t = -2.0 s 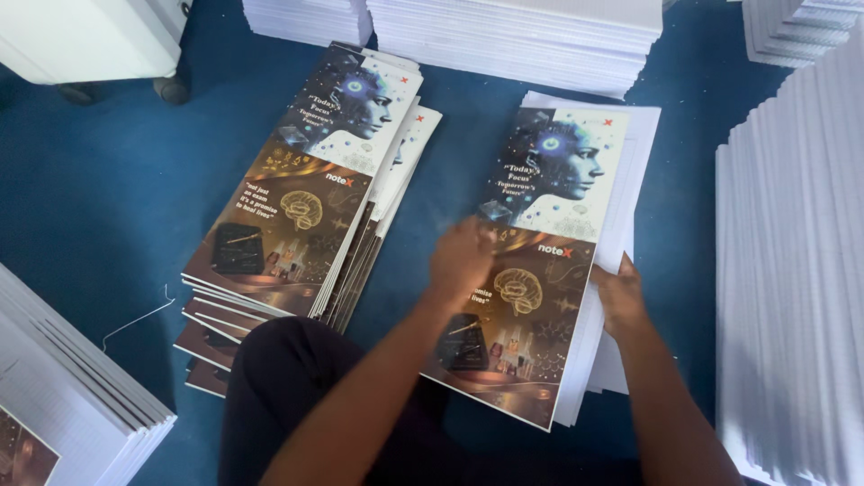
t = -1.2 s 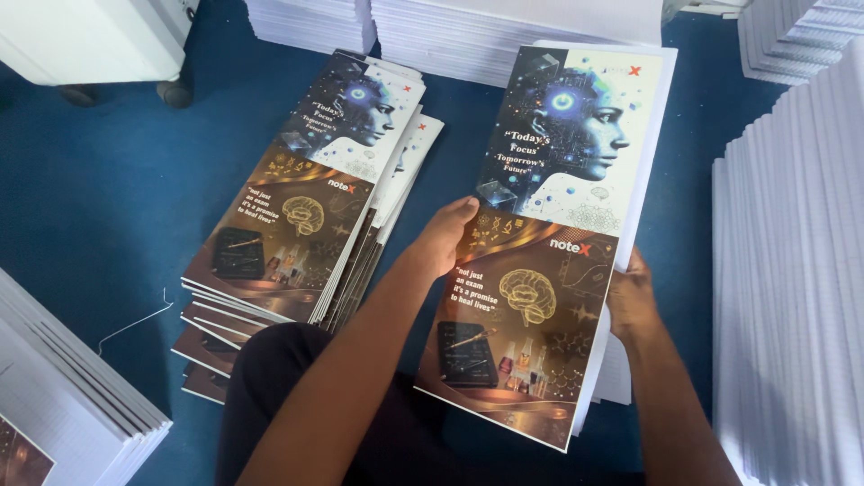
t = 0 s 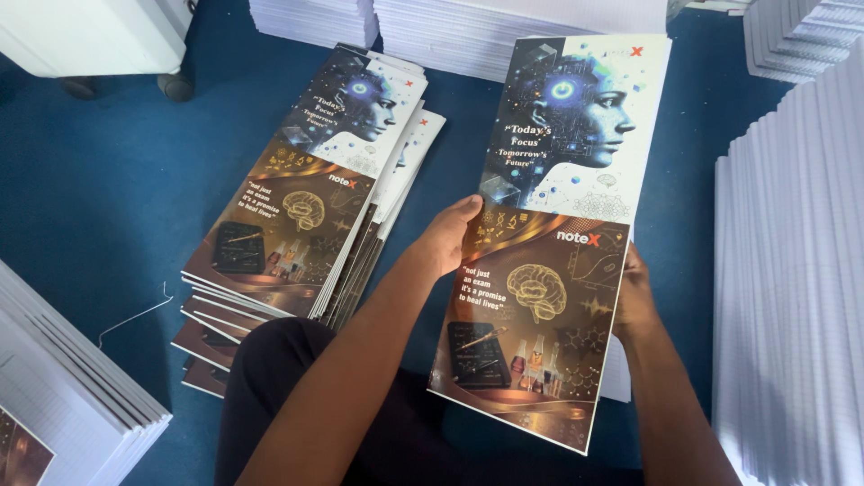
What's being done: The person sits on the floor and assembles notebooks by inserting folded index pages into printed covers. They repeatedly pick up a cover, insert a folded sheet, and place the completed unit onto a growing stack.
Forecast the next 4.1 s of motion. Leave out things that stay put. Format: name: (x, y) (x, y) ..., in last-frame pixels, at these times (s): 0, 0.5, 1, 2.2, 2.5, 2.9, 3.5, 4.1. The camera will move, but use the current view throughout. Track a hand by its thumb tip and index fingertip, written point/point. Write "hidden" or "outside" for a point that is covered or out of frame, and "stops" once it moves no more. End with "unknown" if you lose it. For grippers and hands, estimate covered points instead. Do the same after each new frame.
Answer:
notebook with printed noteX cover: (553, 227) (554, 225) (557, 221) (541, 231) (541, 235) (522, 240) (372, 197) (103, 186)
left hand: (477, 196)/(497, 201) (478, 196)/(497, 202) (489, 192)/(505, 200) (494, 227)/(492, 211) (495, 228)/(493, 213) (471, 218)/(474, 211) (310, 181)/(320, 171) (18, 168)/(56, 165)
right hand: (595, 252)/(595, 235) (590, 257)/(594, 238) (601, 254)/(594, 243) (609, 226)/(597, 217) (595, 238)/(601, 208) (578, 239)/(578, 205) (459, 241)/(451, 216) (246, 278)/(246, 224)

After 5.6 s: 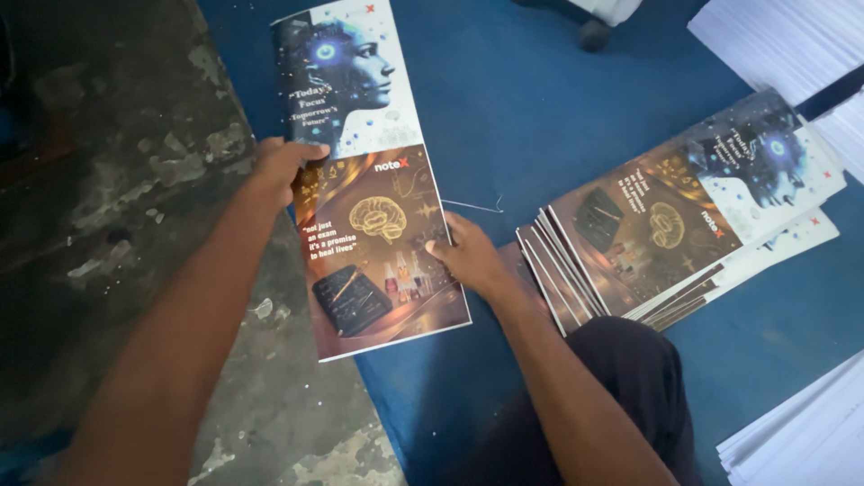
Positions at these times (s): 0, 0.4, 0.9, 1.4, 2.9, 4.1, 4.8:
notebook with printed noteX cover: (365, 169) (359, 171) (361, 173) (360, 168) (365, 175) (499, 303) (499, 303)
left hand: (323, 154)/(317, 148) (319, 152)/(309, 145) (324, 157)/(301, 151) (323, 154)/(307, 143) (334, 173)/(332, 183) (659, 135)/(650, 126) (791, 366)/(827, 355)
right hand: (429, 249)/(426, 218) (423, 244)/(426, 217) (425, 244)/(435, 226) (426, 243)/(434, 211) (410, 231)/(420, 213) (674, 232)/(661, 212) outside

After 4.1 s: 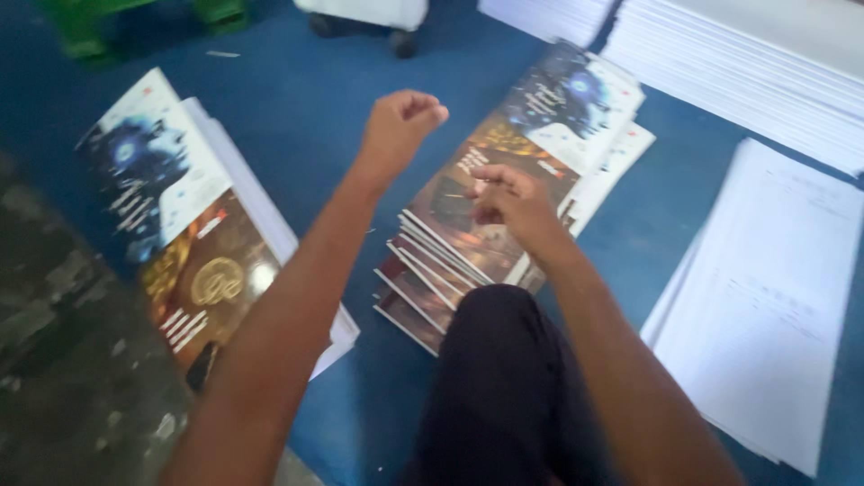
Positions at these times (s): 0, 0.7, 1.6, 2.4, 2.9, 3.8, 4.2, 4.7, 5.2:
folded index sheet: (765, 297) (765, 297) (743, 283) (753, 284) (771, 281) (744, 279) (708, 266) stops
left hand: (441, 113)/(437, 108) (633, 260)/(655, 239) (687, 390)/(709, 363) (674, 383)/(692, 361) (688, 361)/(693, 353) (696, 299)/(688, 275) (625, 275)/(621, 253) (590, 275)/(584, 254) (583, 272)/(581, 258)
right hand: (484, 189)/(474, 175) (756, 323)/(749, 314) (762, 399)/(807, 412) (783, 397)/(820, 397) (822, 363)/(822, 375) (708, 333)/(708, 339) (687, 345)/(717, 328) (682, 362)/(720, 341) (679, 365)/(728, 353)

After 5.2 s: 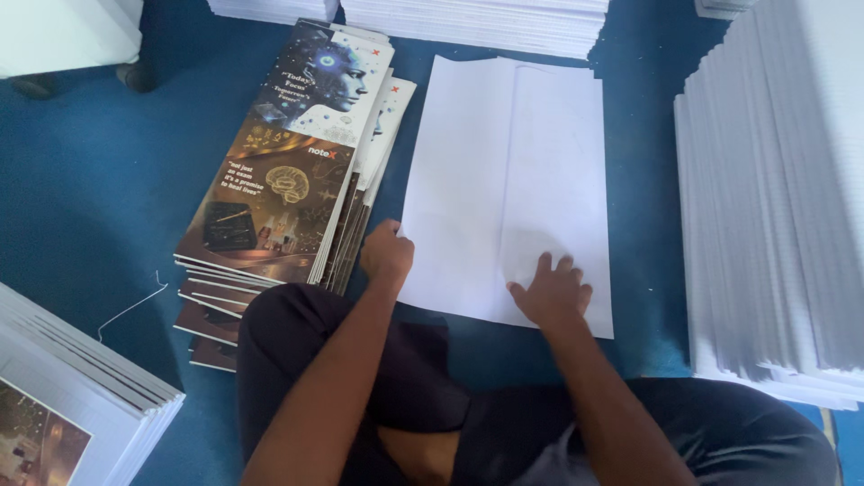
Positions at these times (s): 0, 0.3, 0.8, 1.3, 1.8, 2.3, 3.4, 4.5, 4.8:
folded bundle of ruled pages: (834, 149) (834, 149) (834, 149) (834, 149) (834, 149) (834, 149) outside outside outside
left hand: (401, 239)/(397, 225) (402, 240)/(401, 231) (401, 242)/(399, 233) (413, 228)/(402, 204) (439, 227)/(446, 219) (467, 227)/(476, 214) (774, 219)/(780, 236) (792, 249)/(777, 245) (779, 251)/(767, 247)
right hand: (510, 286)/(547, 257) (504, 290)/(543, 247) (505, 292)/(544, 248) (513, 277)/(551, 244) (629, 204)/(662, 175) (824, 208)/outside (808, 191)/(822, 199) outside outside

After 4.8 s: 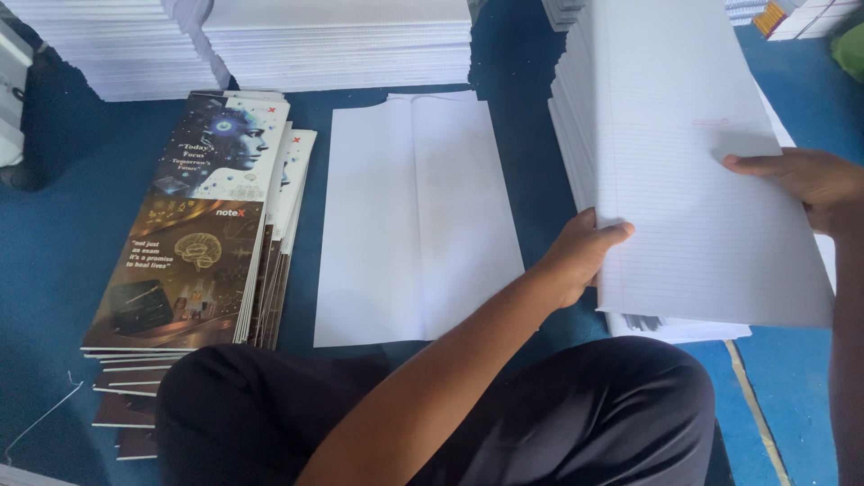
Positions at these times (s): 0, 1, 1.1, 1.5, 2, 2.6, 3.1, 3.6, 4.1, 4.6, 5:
folded index sheet: (420, 213) (411, 217) (413, 216) (411, 216) (399, 217) (407, 221) (444, 221) (430, 223) (417, 222) stops
folded bundle of ruled pages: (689, 142) (502, 165) (491, 168) (471, 184) (457, 194) (463, 206) (456, 85) hidden hidden hidden hidden
left hand: (628, 225)/(627, 222) (357, 260)/(330, 251) (351, 271)/(312, 260) (343, 285)/(306, 261) (321, 266)/(324, 257) (346, 240)/(380, 242) (392, 268)/(382, 251) (351, 231)/(371, 233) (347, 226)/(370, 225) (343, 221)/(367, 220) (343, 220)/(368, 219)
right hand: (722, 165)/(751, 172) (530, 177)/(535, 164) (520, 181)/(525, 171) (500, 198)/(506, 193) (486, 208)/(492, 202) (480, 218)/(485, 209) (486, 223)/(486, 215) (466, 224)/(465, 215) (453, 231)/(447, 215) (448, 226)/(444, 221) (449, 223)/(444, 225)

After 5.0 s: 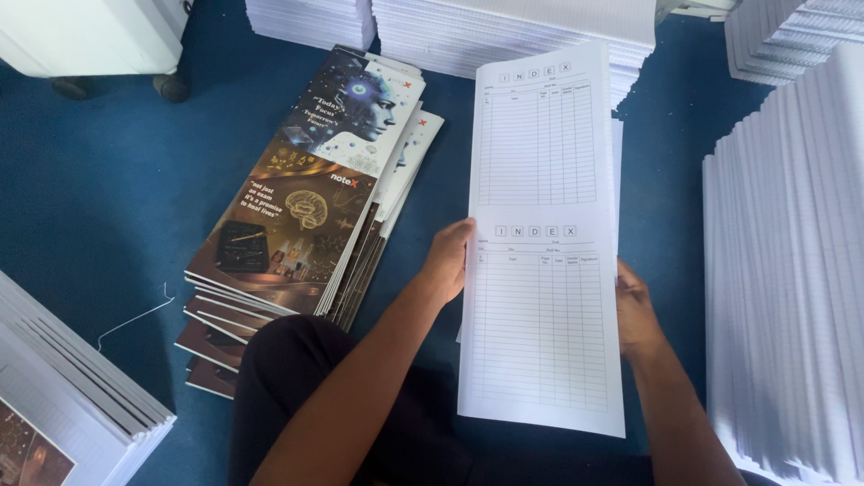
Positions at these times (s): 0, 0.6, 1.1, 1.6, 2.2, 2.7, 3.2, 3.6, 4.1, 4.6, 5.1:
folded index sheet: (544, 238) (546, 237) (544, 230) (533, 229) (549, 248) (559, 252) (551, 256) (558, 248) (566, 249) (560, 269) (556, 271)
left hand: (469, 219)/(491, 225) (482, 216)/(496, 229) (501, 217)/(506, 221) (499, 227)/(503, 222) (513, 241)/(521, 232) (515, 242)/(530, 235) (511, 250)/(518, 242) (524, 239)/(525, 234) (513, 243)/(519, 251) (510, 283)/(511, 283) (509, 286)/(509, 283)
right hand: (590, 260)/(577, 258) (589, 264)/(582, 254) (592, 257)/(576, 259) (574, 262)/(570, 254) (607, 253)/(579, 268) (690, 238)/(603, 250) (582, 257)/(592, 239) (591, 243)/(599, 226) (599, 241)/(608, 226) (596, 255)/(601, 248) (581, 280)/(587, 280)

